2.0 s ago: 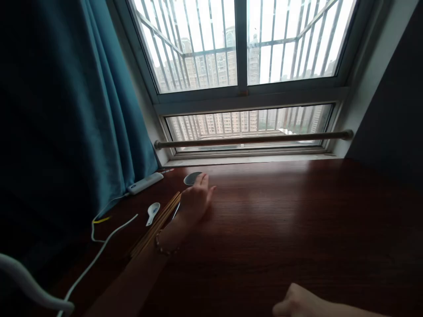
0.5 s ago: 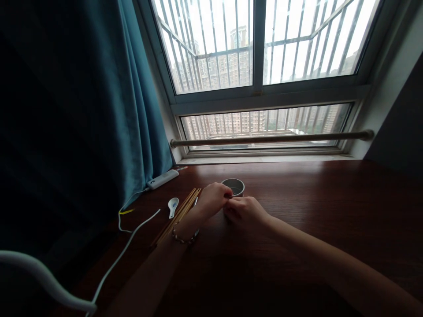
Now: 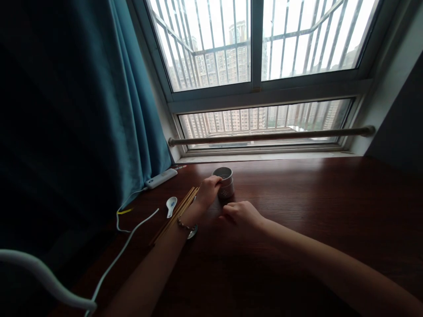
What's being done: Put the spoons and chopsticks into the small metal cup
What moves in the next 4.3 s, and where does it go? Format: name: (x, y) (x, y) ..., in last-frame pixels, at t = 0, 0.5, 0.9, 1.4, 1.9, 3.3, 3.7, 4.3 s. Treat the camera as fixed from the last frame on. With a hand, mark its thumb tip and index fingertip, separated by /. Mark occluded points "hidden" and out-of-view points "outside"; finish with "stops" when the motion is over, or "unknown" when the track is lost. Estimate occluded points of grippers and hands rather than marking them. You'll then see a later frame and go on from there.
white ceramic spoon: (171, 206) (171, 206) (171, 206) (171, 206) (171, 206) (212, 195) (295, 208) hidden
metal spoon with patterned handle: (188, 235) (188, 235) (181, 240) (199, 231) (206, 242) (277, 228) (312, 211) (305, 208)
long metal spoon: (193, 231) (193, 231) (193, 221) (204, 223) (216, 237) (281, 227) (316, 219) (311, 220)
left hand: (223, 182)/(223, 181) (214, 182)/(213, 175) (195, 208)/(187, 210) (206, 217)/(199, 218) (206, 213)/(199, 213) (210, 201)/(209, 212) (289, 216)/(283, 222) unknown
right hand: (222, 218)/(231, 218) (222, 224)/(229, 225) (220, 230)/(227, 229) (224, 227)/(225, 228) (222, 230)/(212, 222) (282, 231)/(282, 229) (309, 214)/(312, 216) (301, 212)/(306, 216)

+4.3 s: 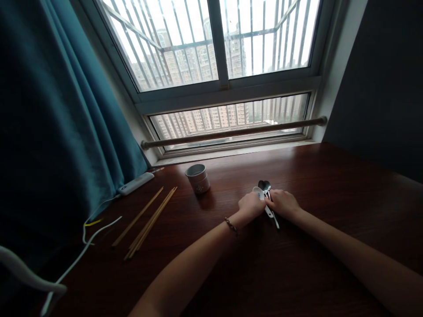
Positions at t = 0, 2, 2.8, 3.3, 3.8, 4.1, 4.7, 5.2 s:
small metal cup: (198, 179) (198, 179) (226, 179) (284, 171) stops
metal spoon with patterned handle: (266, 192) (267, 200) stops
pair of wooden chopsticks, reddish and tan: (153, 222) (249, 216) (256, 213) stops
pair of brown wooden chopsticks: (138, 217) (244, 217) stops
pair of light bamboo chopsticks: (149, 223) (246, 216) (249, 213) stops
right hand: (267, 197)/(272, 200) (257, 203)/(261, 205) (255, 203)/(260, 183) (274, 178)/(294, 164) (275, 179)/(292, 167) (277, 177)/(296, 164) (266, 205)/(267, 196) (265, 204)/(267, 206)

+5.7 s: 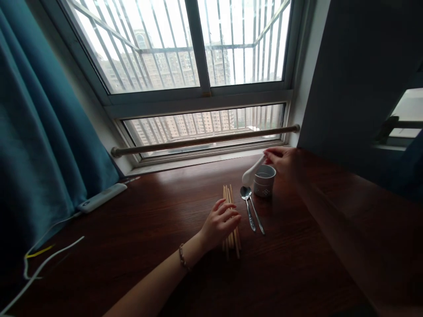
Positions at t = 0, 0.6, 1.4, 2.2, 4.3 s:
white ceramic spoon: (252, 172) (266, 165) (267, 172) (265, 171) hidden
metal spoon with patterned handle: (248, 209) (248, 209) (245, 201) (246, 154) (254, 165)
left hand: (238, 221)/(242, 220) (257, 232)/(254, 234) (255, 231)/(250, 235) (232, 142)/(231, 142) (223, 237)/(230, 235)
right hand: (264, 153)/(263, 153) (272, 148)/(271, 149) (269, 162)/(268, 163) (268, 166)/(266, 164) unknown

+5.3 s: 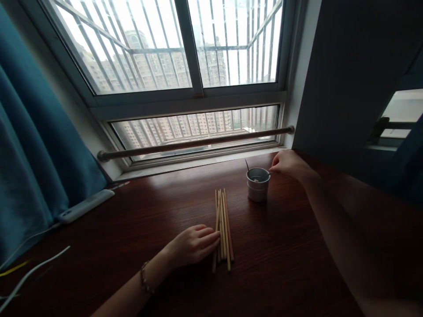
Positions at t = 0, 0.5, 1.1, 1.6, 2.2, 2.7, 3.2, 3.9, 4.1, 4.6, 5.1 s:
pair of wooden chopsticks, reddish and tan: (228, 229) (228, 229) (228, 229) (229, 232) (234, 184) (256, 169) (280, 154) (275, 164) stops
pair of brown wooden chopsticks: (217, 231) (215, 225) (218, 229) (211, 229) (164, 194) (171, 204) (175, 205) (237, 150) (241, 155) (242, 164) (242, 164)
left hand: (213, 246)/(220, 244) (207, 234)/(217, 227) (217, 244)/(221, 243) (213, 244)/(218, 243) (158, 184)/(155, 179) (172, 188)/(170, 185) (174, 186)/(172, 179) (235, 138)/(233, 133) (241, 145)/(240, 142) (233, 170)/(231, 167) (204, 213)/(205, 212)
right hand: (271, 171)/(273, 172) (269, 172)/(270, 173) (238, 209)/(236, 212) (233, 237)/(231, 239) (233, 183)/(236, 185) (251, 163)/(255, 166) (281, 146)/(282, 151) (276, 159)/(291, 166) (280, 158)/(297, 166) (243, 217)/(239, 219) (216, 238)/(219, 239)

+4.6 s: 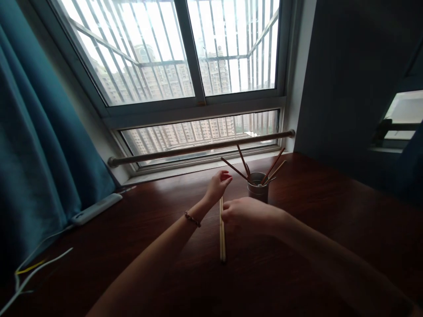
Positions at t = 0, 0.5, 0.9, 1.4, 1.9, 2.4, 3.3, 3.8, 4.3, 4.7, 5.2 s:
pair of wooden chopsticks, reddish and tan: (274, 167) (274, 167) (274, 167) (274, 167) (273, 167) (269, 163) (272, 159) (269, 161) (268, 159) (269, 158) (264, 159)
pair of brown wooden chopsticks: (241, 167) (241, 167) (241, 167) (241, 167) (241, 167) (252, 162) (269, 158) (265, 160) (264, 158) (259, 156) (249, 158)
pair of light bamboo chopsticks: (222, 231) (219, 226) (313, 135) (273, 158) (269, 165) (264, 162) (271, 158) (267, 160) (266, 159) (267, 158) (261, 159)
left hand: (233, 174)/(231, 171) (205, 215)/(206, 215) (204, 215)/(205, 215) (204, 216)/(205, 215) (240, 183)/(238, 171) (260, 150)/(255, 156) (258, 168)/(256, 171) (252, 173)/(252, 175) (254, 173)/(252, 178) (267, 194)/(255, 171) (264, 195)/(254, 171)
right hand: (240, 219)/(237, 221) (216, 240)/(219, 242) (312, 126)/(311, 127) (281, 137)/(289, 129) (272, 174)/(266, 170) (259, 163)/(258, 160) (263, 156)/(263, 161) (256, 168)/(259, 167) (257, 169)/(259, 169) (253, 169)/(253, 172) (258, 170)/(254, 167)

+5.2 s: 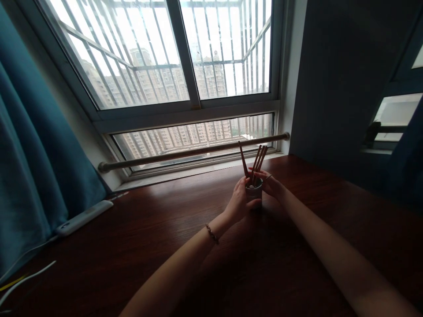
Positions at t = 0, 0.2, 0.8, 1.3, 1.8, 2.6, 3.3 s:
pair of brown wooden chopsticks: (245, 163) (245, 163) (250, 164) (252, 164) (260, 164) stops
left hand: (261, 200)/(250, 176) (259, 200)/(248, 175) (258, 197)/(243, 174) (255, 201)/(243, 182) stops
right hand: (254, 174)/(249, 170) (254, 174)/(250, 167) (249, 178)/(252, 174) (256, 175)/(252, 166) (253, 176)/(253, 175) (249, 174)/(250, 168) (259, 166)/(248, 167)

